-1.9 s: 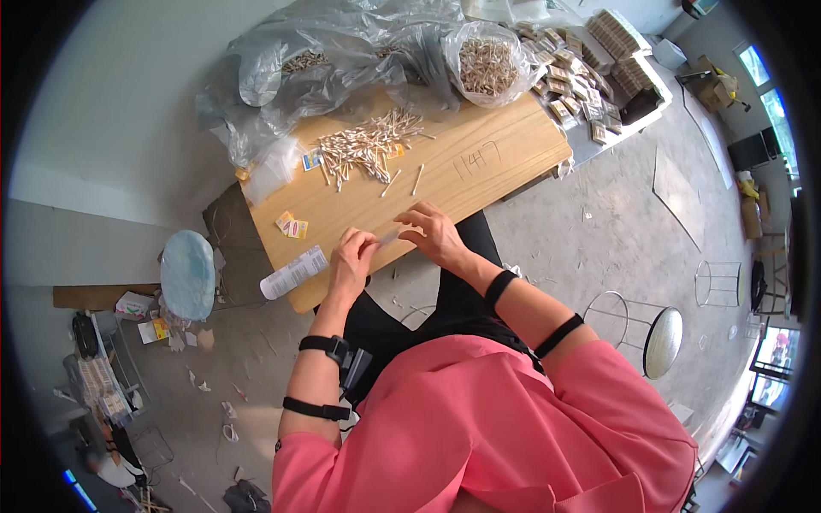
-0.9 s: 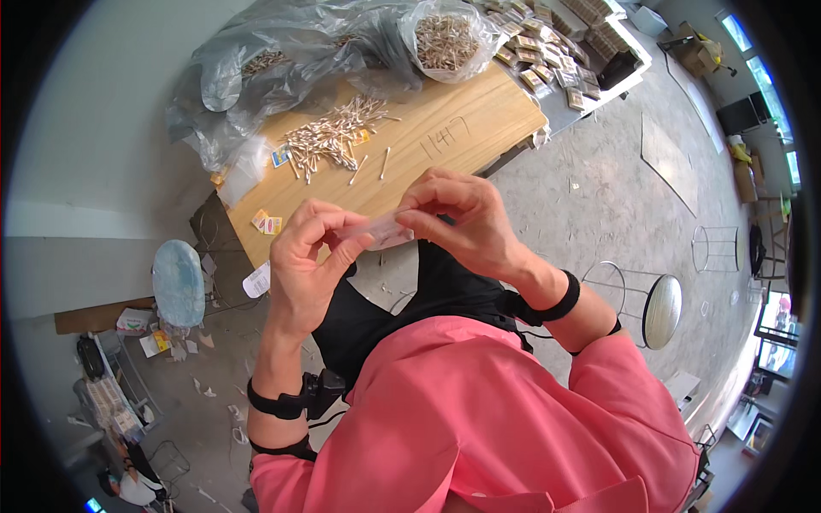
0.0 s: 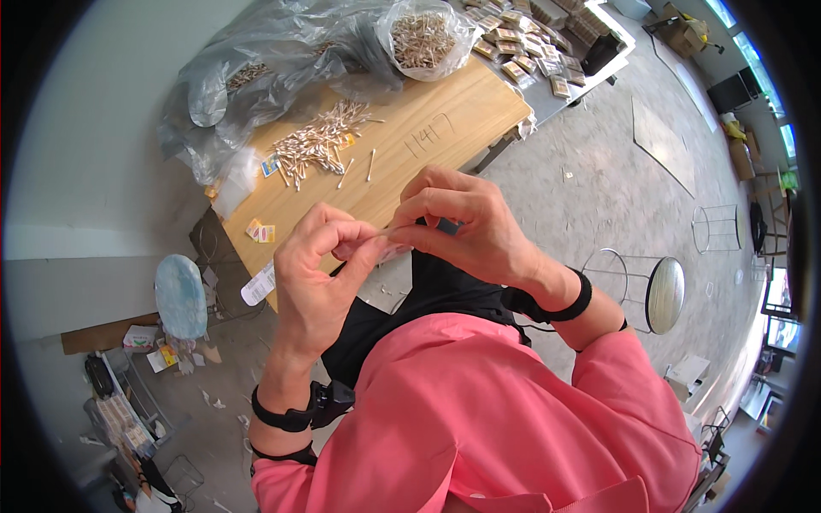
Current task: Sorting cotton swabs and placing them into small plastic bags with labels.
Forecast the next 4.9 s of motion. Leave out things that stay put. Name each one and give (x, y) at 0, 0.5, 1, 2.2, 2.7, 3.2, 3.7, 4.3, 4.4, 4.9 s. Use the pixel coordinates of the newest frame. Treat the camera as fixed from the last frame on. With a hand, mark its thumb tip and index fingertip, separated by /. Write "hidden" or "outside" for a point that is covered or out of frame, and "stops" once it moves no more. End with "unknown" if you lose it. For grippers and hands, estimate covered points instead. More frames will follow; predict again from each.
filled packet of cotton swabs: (389, 248) (363, 231) (347, 235) (341, 226) (341, 231) (341, 227) (310, 220) (311, 222) (313, 221) (354, 239)
left hand: (376, 242)/(370, 240) (352, 235)/(348, 231) (345, 232)/(342, 231) (338, 224)/(338, 220) (335, 228)/(335, 224) (336, 224)/(331, 219) (311, 228)/(294, 214) (312, 230)/(299, 206) (299, 228)/(289, 206) (339, 224)/(338, 217)
right hand: (403, 237)/(405, 229) (382, 225)/(380, 217) (353, 229)/(356, 223) (351, 219)/(347, 216) (349, 222)/(349, 218) (345, 217)/(349, 209) (336, 207)/(327, 199) (347, 213)/(339, 218) (351, 219)/(347, 218) (374, 221)/(374, 208)

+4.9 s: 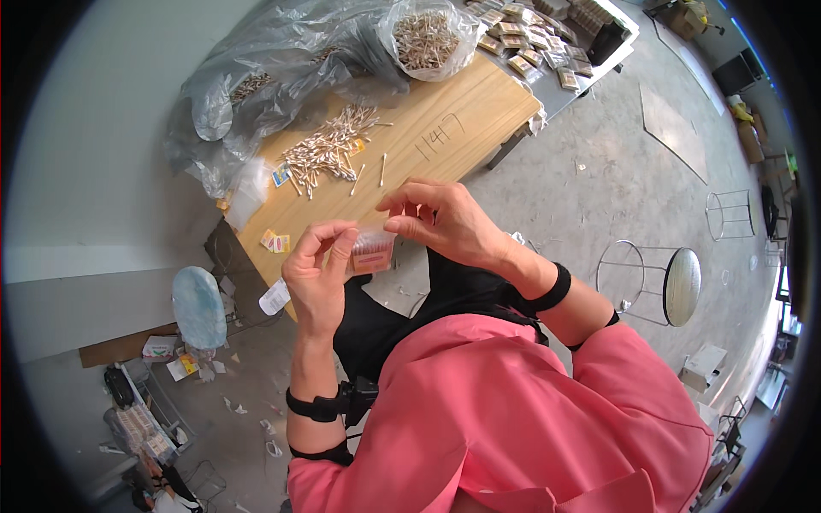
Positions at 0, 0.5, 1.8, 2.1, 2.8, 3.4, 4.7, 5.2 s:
filled packet of cotton swabs: (371, 250) (358, 222) (478, 135) (545, 32) hidden hidden hidden hidden
small empty clear plastic bag: hidden hidden hidden hidden (254, 207) (270, 248) (303, 317) (261, 325)
left hand: (354, 235)/(353, 228) (354, 224)/(352, 220) (353, 265)/(352, 263) (366, 257)/(368, 256) (244, 225)/(236, 239) (258, 254)/(255, 250) (311, 314)/(304, 313) (270, 325)/(264, 328)
right hand: (389, 231)/(389, 217) (374, 220)/(366, 219) (499, 132)/(494, 137) (554, 34)/(546, 37) (483, 213)/(476, 215) (335, 237)/(333, 220) (314, 309)/(306, 304) (321, 324)/(299, 305)

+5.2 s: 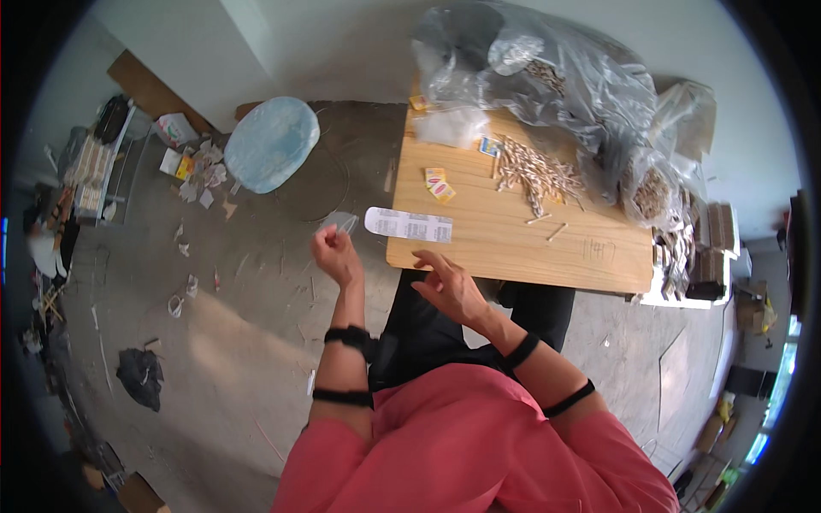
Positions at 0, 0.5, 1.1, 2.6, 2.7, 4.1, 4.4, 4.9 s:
small empty clear plastic bag: (339, 224) (349, 210) (360, 218) (396, 221) stops
left hand: (342, 232)/(335, 229) (366, 224)/(361, 219) (378, 239)/(346, 232) (453, 291)/(464, 274) (458, 284)/(470, 269) (506, 268)/(515, 255) (501, 260)/(510, 240) (483, 274)/(497, 241)
right hand: (418, 288)/(417, 253) (435, 267)/(431, 241) (378, 221)/(372, 205) (540, 200)/(546, 195) (543, 199)/(548, 197) (546, 237)/(546, 232) (527, 231)/(530, 228) (526, 206)/(528, 202)

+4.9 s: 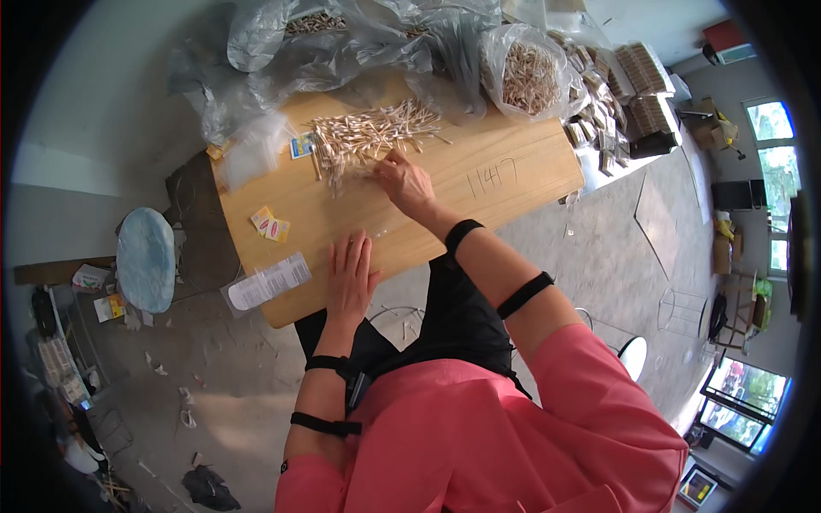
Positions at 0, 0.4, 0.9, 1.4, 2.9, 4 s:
left hand: (376, 272)/(367, 236) (374, 279)/(366, 244) (372, 286)/(364, 254) (371, 283)/(364, 252) (367, 273)/(360, 241) (368, 271)/(363, 240)
right hand: (383, 175)/(383, 170) (400, 188)/(397, 181) (353, 204)/(358, 204) (349, 209)/(355, 207) (399, 203)/(398, 198) (397, 177)/(397, 176)

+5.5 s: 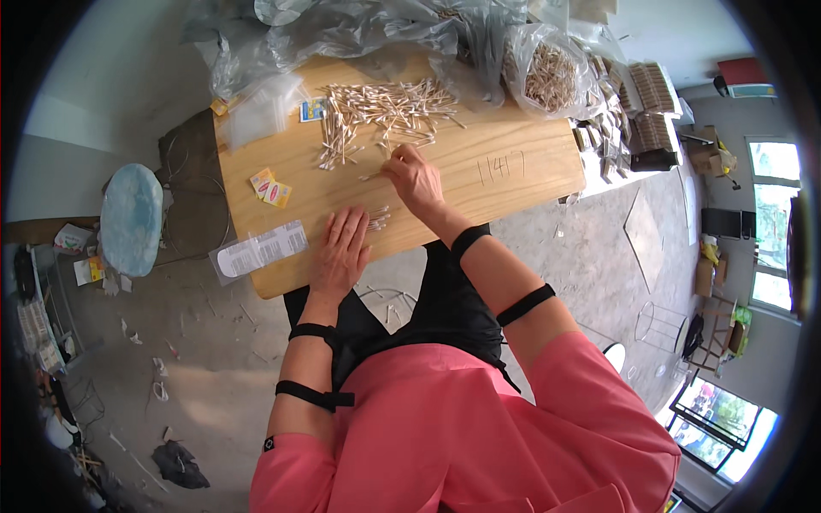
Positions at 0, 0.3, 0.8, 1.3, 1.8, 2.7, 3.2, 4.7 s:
right hand: (391, 168)/(390, 163) (394, 182)/(393, 173) (412, 170)/(406, 163) (378, 158)/(385, 152) (388, 185)/(387, 181) (416, 164)/(419, 161) (415, 171)/(418, 168) (392, 162)/(395, 159)

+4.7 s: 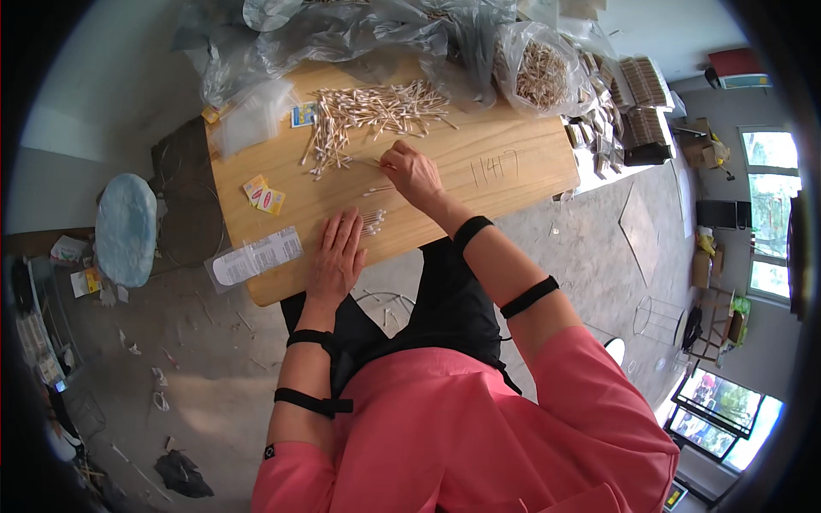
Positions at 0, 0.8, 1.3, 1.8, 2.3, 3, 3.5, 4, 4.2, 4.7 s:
small bunch of cotton swabs: (368, 223) (367, 223) (370, 227) (360, 231) (352, 232) (353, 235) (355, 231) (345, 230) (348, 231) (345, 237)
left hand: (362, 251)/(359, 217) (361, 252)/(358, 216) (363, 251)/(359, 216) (359, 250)/(350, 211) (361, 254)/(329, 210) (364, 286)/(344, 233) (343, 233)/(312, 209) (336, 230)/(313, 204) (317, 247)/(290, 220) (362, 277)/(337, 219)
right hand: (384, 167)/(388, 164) (383, 196)/(383, 187) (416, 155)/(420, 150) (486, 119)/(488, 115) (372, 212)/(367, 196) (365, 272)/(364, 225) (383, 211)/(384, 183) (365, 209)/(359, 187) (365, 232)/(364, 192) (351, 246)/(347, 212)

